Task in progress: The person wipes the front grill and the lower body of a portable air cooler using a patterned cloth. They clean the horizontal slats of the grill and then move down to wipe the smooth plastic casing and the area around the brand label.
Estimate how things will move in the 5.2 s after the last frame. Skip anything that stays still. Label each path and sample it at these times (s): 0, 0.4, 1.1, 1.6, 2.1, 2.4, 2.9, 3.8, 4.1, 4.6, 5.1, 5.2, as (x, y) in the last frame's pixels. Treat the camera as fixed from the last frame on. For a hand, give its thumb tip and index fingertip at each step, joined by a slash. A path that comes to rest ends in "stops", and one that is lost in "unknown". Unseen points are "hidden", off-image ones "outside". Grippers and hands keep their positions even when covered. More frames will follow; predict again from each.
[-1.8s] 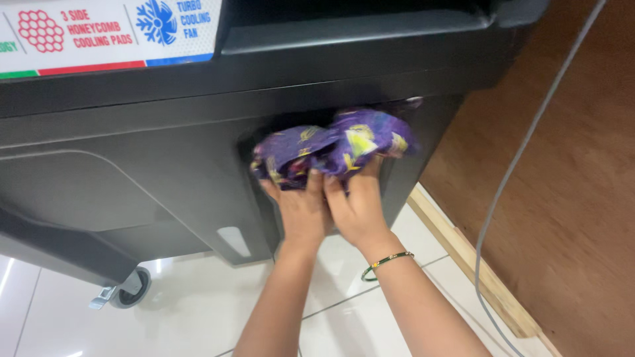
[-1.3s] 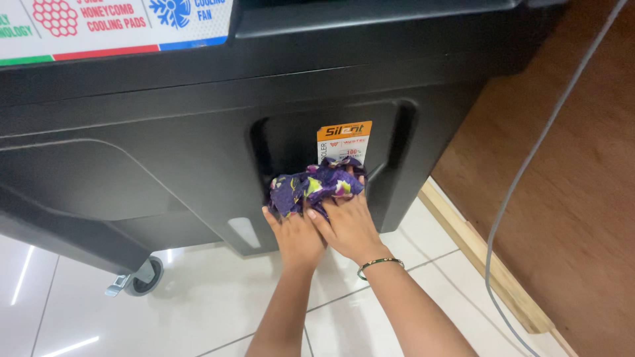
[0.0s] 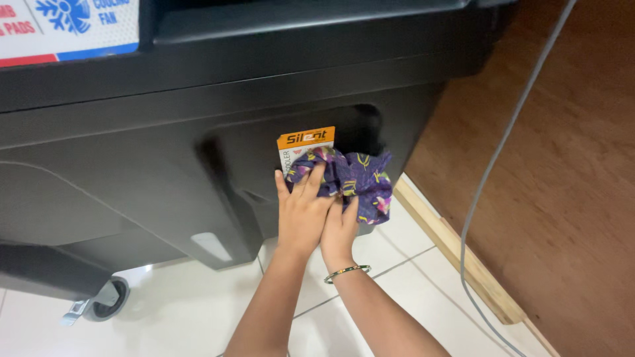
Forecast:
purple patterned cloth: (344, 178) (328, 196) (288, 205) (310, 212) (317, 216) (322, 199) (269, 166) (190, 183) (188, 177) (193, 211) (198, 180) (202, 208)
left hand: (337, 199)/(337, 191) (315, 228)/(313, 216) (298, 226)/(281, 199) (326, 213)/(293, 205) (330, 207)/(336, 217) (342, 228)/(331, 229) (278, 212)/(287, 154) (218, 220)/(193, 184) (206, 207)/(198, 190) (207, 233)/(211, 225) (221, 216)/(217, 197) (230, 237)/(227, 218)
right hand: (338, 198)/(341, 186) (317, 211)/(309, 203) (294, 207)/(287, 208) (321, 206)/(316, 204) (337, 199)/(335, 205) (342, 176)/(319, 195) (294, 151)/(274, 151) (235, 211)/(239, 167) (184, 245)/(194, 166) (194, 210)/(196, 159) (208, 211)/(217, 149) (206, 207)/(217, 154)

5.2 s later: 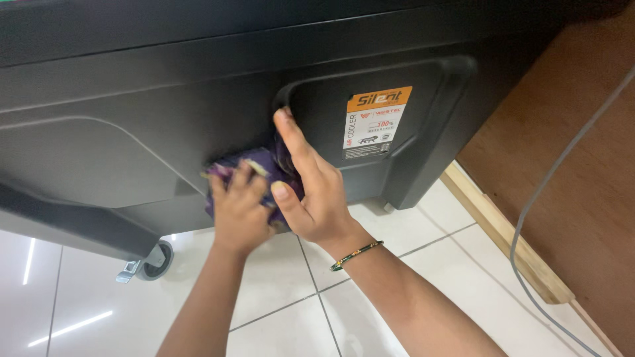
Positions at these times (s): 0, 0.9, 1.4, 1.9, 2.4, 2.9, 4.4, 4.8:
purple patterned cloth: (250, 183) (246, 202) (245, 227) (229, 143) (167, 157) (229, 137) (16, 169) (140, 164)
left hand: (278, 213)/(276, 195) (290, 223)/(287, 205) (230, 254)/(233, 241) (282, 165)/(244, 124) (132, 177)/(137, 129) (249, 170)/(236, 138) (40, 166)/(42, 149) (161, 174)/(128, 154)
right hand: (279, 181)/(286, 123) (276, 170)/(278, 116) (284, 160)/(278, 116) (288, 160)/(287, 113) (275, 177)/(285, 114) (270, 188)/(276, 131) (215, 224)/(194, 176) (215, 232)/(203, 179)

